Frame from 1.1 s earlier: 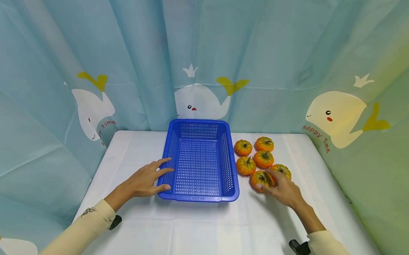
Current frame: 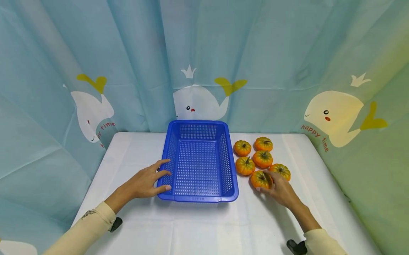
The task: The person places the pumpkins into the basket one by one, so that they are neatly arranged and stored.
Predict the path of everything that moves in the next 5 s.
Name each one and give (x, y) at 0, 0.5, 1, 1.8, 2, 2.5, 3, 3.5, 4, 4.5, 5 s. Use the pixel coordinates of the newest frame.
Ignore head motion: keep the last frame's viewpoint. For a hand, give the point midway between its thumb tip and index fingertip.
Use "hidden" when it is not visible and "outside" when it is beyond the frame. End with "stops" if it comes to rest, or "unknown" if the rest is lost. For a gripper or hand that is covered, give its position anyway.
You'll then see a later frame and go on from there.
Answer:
small orange pumpkin: (260, 181) (260, 180) (260, 178) (259, 168) (257, 165) (250, 162) (240, 157) (230, 151) (222, 145) (211, 141) (203, 139)
right hand: (269, 180) (270, 180) (271, 177) (269, 168) (266, 165) (260, 160) (250, 155) (239, 149) (230, 143) (220, 140) (211, 137)

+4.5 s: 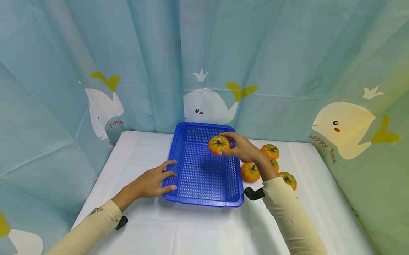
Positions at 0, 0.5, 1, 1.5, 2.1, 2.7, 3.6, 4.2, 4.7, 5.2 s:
small orange pumpkin: (219, 145) (211, 143) (205, 142) (203, 142) (199, 145) (195, 146) stops
right hand: (228, 144) (219, 141) (213, 140) (212, 140) (208, 143) (205, 145) (205, 146) (207, 141) (212, 132) (229, 137)

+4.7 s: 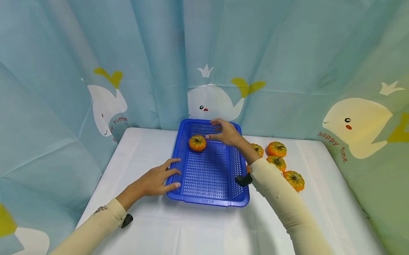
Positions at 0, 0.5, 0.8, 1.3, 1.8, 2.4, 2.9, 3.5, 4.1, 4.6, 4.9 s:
small orange pumpkin: (293, 181) (293, 181) (293, 181) (293, 181) (293, 181) (293, 181) (293, 182) (293, 181) (296, 178) (294, 174) (292, 172)
right hand: (216, 130) (235, 135) (251, 138) (273, 149) (293, 160) (302, 174) (301, 181) (301, 181) (303, 178) (301, 174) (299, 172)

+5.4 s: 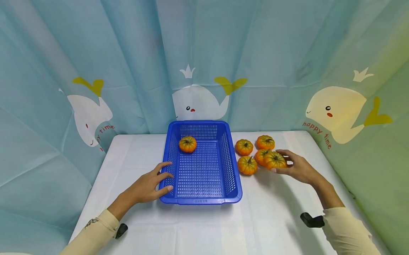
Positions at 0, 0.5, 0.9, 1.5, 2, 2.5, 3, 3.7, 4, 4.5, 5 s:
small orange pumpkin: (274, 161) (269, 160) (265, 159) (253, 157) (243, 154) (232, 151) (219, 147) (202, 146) (198, 147) (195, 151) (192, 156)
right hand: (282, 161) (278, 158) (272, 157) (260, 154) (250, 153) (239, 150) (225, 146) (208, 145) (205, 146) (203, 150) (200, 154)

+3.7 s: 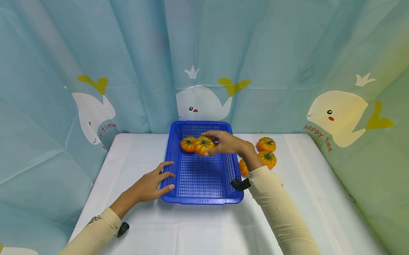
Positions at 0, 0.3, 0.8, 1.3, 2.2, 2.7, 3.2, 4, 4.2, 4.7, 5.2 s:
small orange pumpkin: (204, 146) (201, 147) (197, 151) (194, 156) (191, 160) (190, 162) stops
right hand: (210, 145) (207, 147) (205, 151) (202, 154) (201, 158) (201, 160) (199, 160) (199, 158) (199, 155) (200, 148) (211, 141)

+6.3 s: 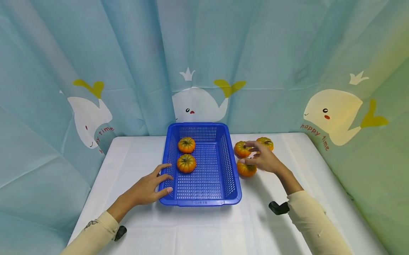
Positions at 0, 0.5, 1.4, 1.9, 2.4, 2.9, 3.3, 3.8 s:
small orange pumpkin: (247, 168) (247, 168) (246, 167) (245, 167) (246, 167) (246, 166) (247, 165) (250, 160)
right hand: (251, 152) (253, 160) (252, 166) (252, 166) (252, 166) (253, 165) (254, 164) (257, 159)

